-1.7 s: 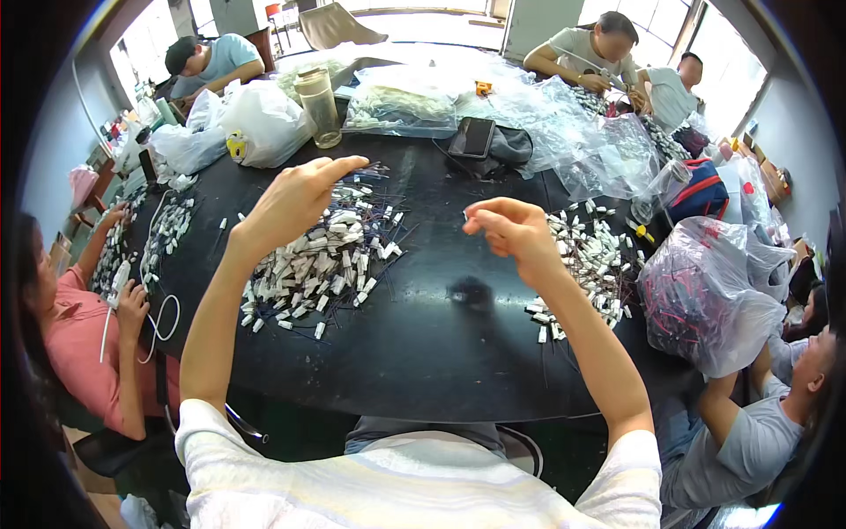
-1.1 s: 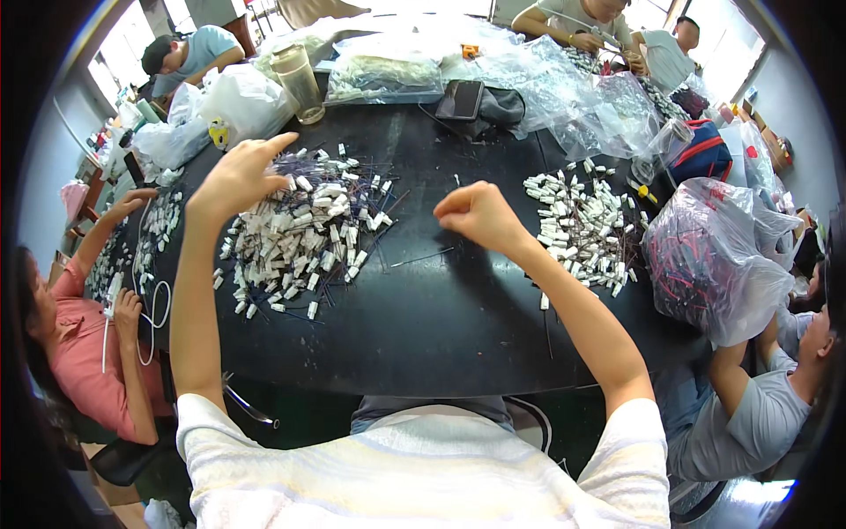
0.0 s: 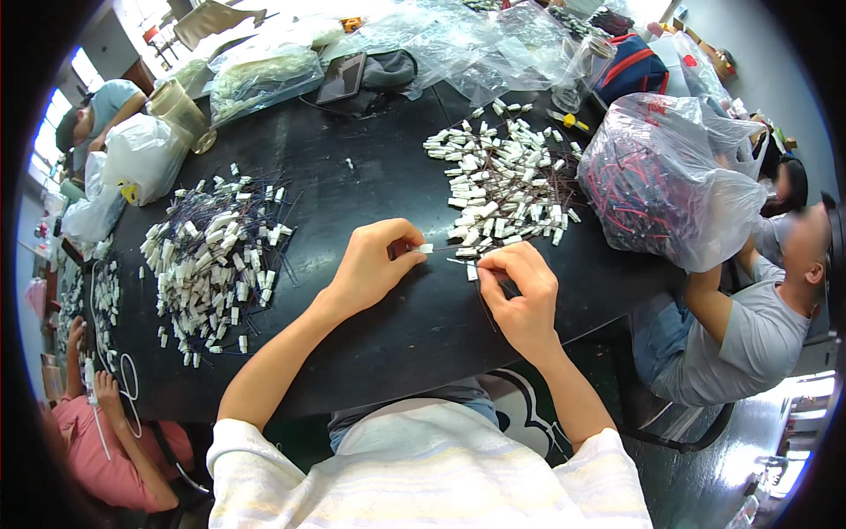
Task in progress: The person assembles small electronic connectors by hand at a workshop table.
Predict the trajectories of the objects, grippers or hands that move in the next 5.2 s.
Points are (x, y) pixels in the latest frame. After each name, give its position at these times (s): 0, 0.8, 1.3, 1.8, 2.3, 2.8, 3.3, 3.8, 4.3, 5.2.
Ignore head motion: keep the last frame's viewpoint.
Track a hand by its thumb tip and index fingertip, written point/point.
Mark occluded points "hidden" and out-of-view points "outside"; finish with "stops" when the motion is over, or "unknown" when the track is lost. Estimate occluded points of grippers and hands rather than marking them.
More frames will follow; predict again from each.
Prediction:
translucent white plastic bag of blue wires: (90, 212) (90, 212) (90, 212) (90, 212) (90, 212) (89, 206) (80, 221) (81, 243) (91, 241) (85, 253)
small white connector: (424, 249) (418, 261) (378, 260) hidden hidden hidden hidden hidden hidden hidden
left hand: (422, 259)/(418, 247) (410, 267)/(402, 258) (368, 263)/(362, 260) (161, 229)/(152, 212) (118, 203)/(104, 189) (125, 191)/(127, 192) (127, 215)/(128, 217) (149, 233)/(149, 236) (118, 232)/(119, 220) (164, 220)/(149, 219)
right hand: (487, 272)/(489, 267) (445, 258)/(447, 258) (419, 258)/(415, 250) (438, 253)/(428, 241) (356, 300)/(339, 291) (373, 309)/(360, 306) (373, 307)/(361, 303) (136, 189)/(138, 173) (140, 166)/(146, 160) (137, 183)/(145, 174)

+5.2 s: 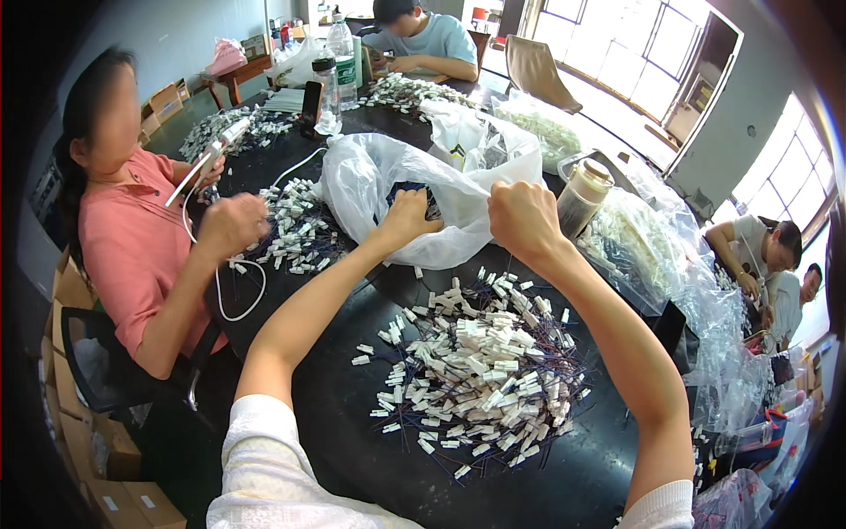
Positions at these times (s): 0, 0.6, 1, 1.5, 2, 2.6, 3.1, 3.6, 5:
translucent white plastic bag of blue wires: (407, 198) (405, 196) (413, 196) (419, 184) (413, 196) (402, 191) (416, 192) (351, 166) (400, 196)
left hand: (439, 227)/(424, 202) (444, 221)/(423, 201) (439, 211)/(418, 202) (424, 199)/(432, 206) (420, 223)/(420, 218) (422, 225)/(423, 216) (426, 218)/(428, 202) (351, 171)/(357, 173) (412, 230)/(412, 205)
right hand: (492, 201)/(504, 204) (495, 200)/(507, 204) (510, 202)/(510, 203) (511, 155)/(513, 149) (464, 232)/(458, 215) (443, 212)/(445, 206) (472, 230)/(476, 225) (384, 178)/(385, 158) (465, 227)/(462, 232)

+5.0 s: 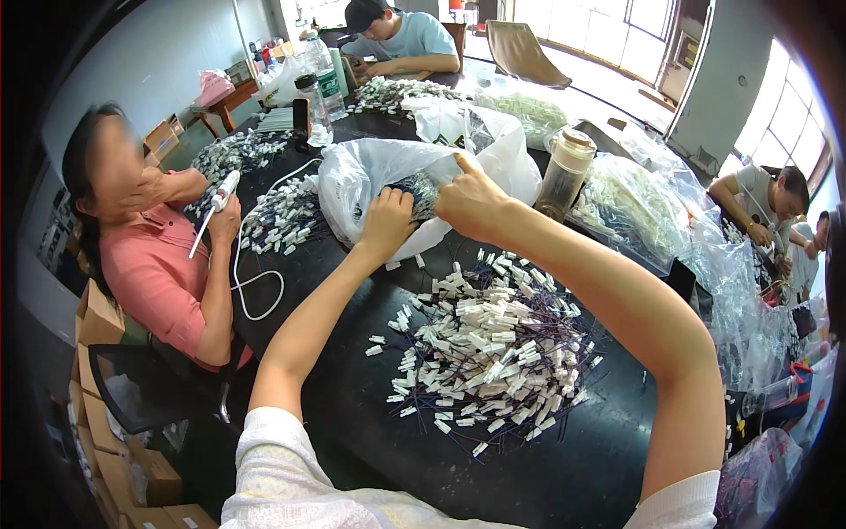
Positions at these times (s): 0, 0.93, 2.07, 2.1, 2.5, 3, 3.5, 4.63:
bundle of blue wires with metal tips: (412, 196) (413, 203) (369, 161) (374, 159) (554, 209) (578, 276) (616, 312) (490, 195)
left hand: (411, 224)/(406, 201) (407, 208)/(400, 194) (374, 130)/(377, 135) (374, 125)/(377, 130) (595, 237)/(587, 167) (605, 313)/(611, 239) (600, 323)/(619, 216) (366, 208)/(320, 179)
right hand: (456, 214)/(454, 219) (473, 219)/(478, 227) (456, 197)/(442, 177) (451, 178)/(444, 157) (567, 219)/(553, 196) (637, 295)/(586, 262) (614, 282)/(584, 272) (468, 201)/(492, 201)

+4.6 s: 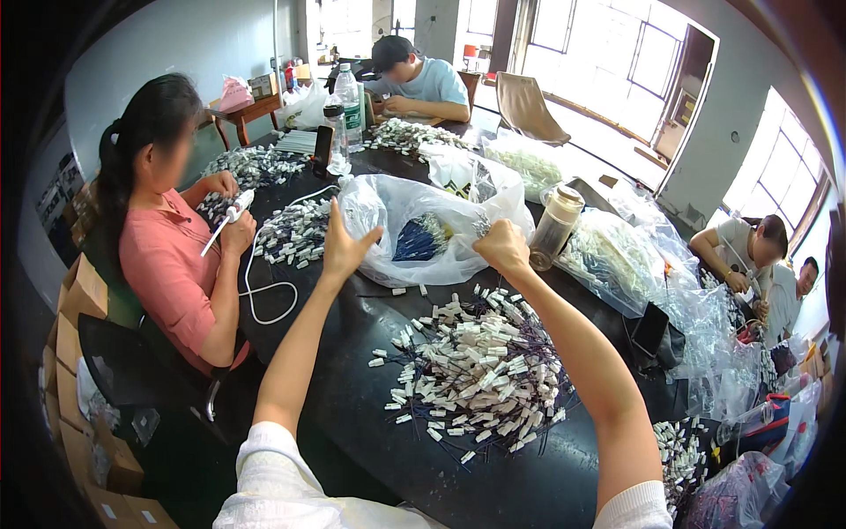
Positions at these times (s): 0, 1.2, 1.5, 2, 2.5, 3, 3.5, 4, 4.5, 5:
translucent white plastic bag of blue wires: (416, 230) (437, 172) (569, 164) (730, 274) (697, 346) (708, 370) stops
bundle of blue wires with metal tips: (492, 238) (572, 100) (691, 141) (822, 247) (760, 357) (723, 437) (627, 464) (637, 466) (699, 465) (659, 467)
pile of white connectors with brown wires: (679, 460) (679, 460) (679, 460) (679, 460) (679, 460) (679, 460) (679, 460) (679, 460) (657, 478) (644, 463)
left hand: (381, 237)/(342, 204) (369, 84)/(379, 81) (442, 14)/(449, 15) (689, 159)/(687, 159) (676, 250)/(678, 254) (670, 354)/(676, 355) (530, 456)/(545, 455) (584, 440)/(595, 435) (674, 464)/(685, 435) outside
right hand: (473, 241)/(493, 244) (554, 108)/(563, 113) (698, 36)/(709, 48) unknown

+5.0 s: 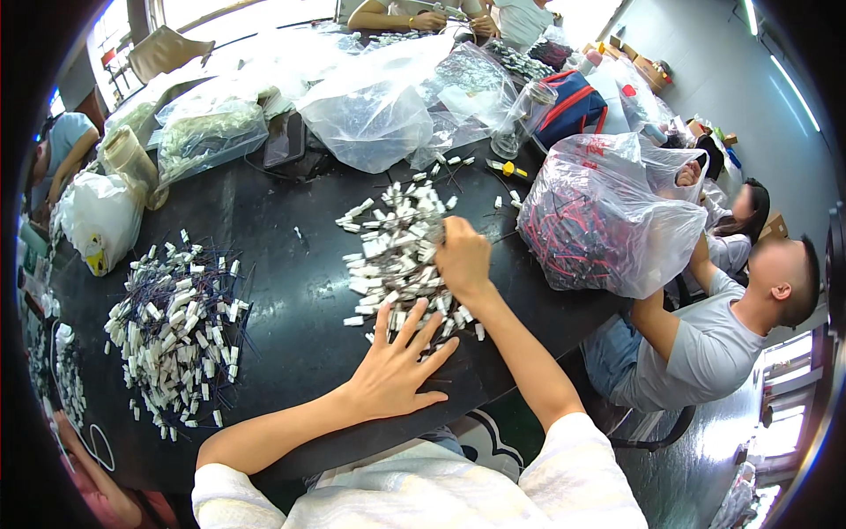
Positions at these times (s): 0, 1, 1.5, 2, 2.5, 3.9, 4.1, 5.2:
bundle of blue wires with metal tips: (446, 238) (492, 187) (493, 211) (487, 235) (473, 236) (490, 161) (457, 180) (370, 320)
pile of white connectors with brown wires: (403, 258) (372, 271) (345, 265) (335, 270) stops
left hand: (444, 394)/(455, 341) (482, 373)/(502, 348) (417, 329)/(426, 318) (465, 175)/(468, 168) (397, 220)/(400, 216) (369, 354)/(376, 336) (355, 387)/(354, 340) (283, 349)/(282, 343)
right hand: (444, 237)/(450, 229) (496, 193)/(498, 195) (499, 220)/(503, 214) (500, 238)/(501, 237) (484, 250)/(482, 232) (482, 164)/(484, 166) (459, 183)/(458, 178) (348, 341)/(348, 335)

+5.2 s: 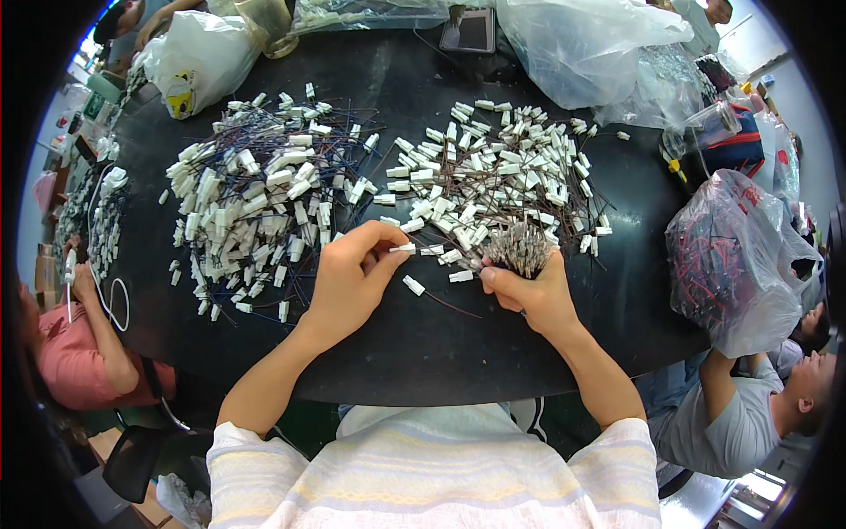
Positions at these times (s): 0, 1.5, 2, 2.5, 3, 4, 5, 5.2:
bundle of blue wires with metal tips: (521, 258) (499, 284) (499, 282) (499, 281) (501, 282) (497, 279) (493, 280) (484, 284)
white connector with brown wire: (403, 249) (446, 291) (449, 310) (452, 311) (453, 312) (446, 307) (439, 311) (437, 314)
white connector with brown wire: (414, 284) hidden (419, 277) (425, 282) (426, 284) (438, 281) (435, 303) (433, 306)
white connector with brown wire: (390, 222) (390, 222) (390, 222) (390, 222) (390, 222) (395, 231) (440, 287) (445, 289)
left hand: (401, 253)/(403, 246) (418, 291)/(427, 272) (413, 285)/(416, 272) (415, 285)/(423, 273) (419, 289)/(424, 277) (385, 238)/(391, 227) (430, 295)/(436, 284) (432, 296)/(435, 284)
right hand: (487, 272)/(487, 265) (466, 294)/(467, 287) (467, 297)/(470, 285) (469, 296)/(472, 284) (470, 299)/(470, 288) (467, 292)/(466, 283) (462, 294)/(461, 285) (458, 297)/(458, 289)

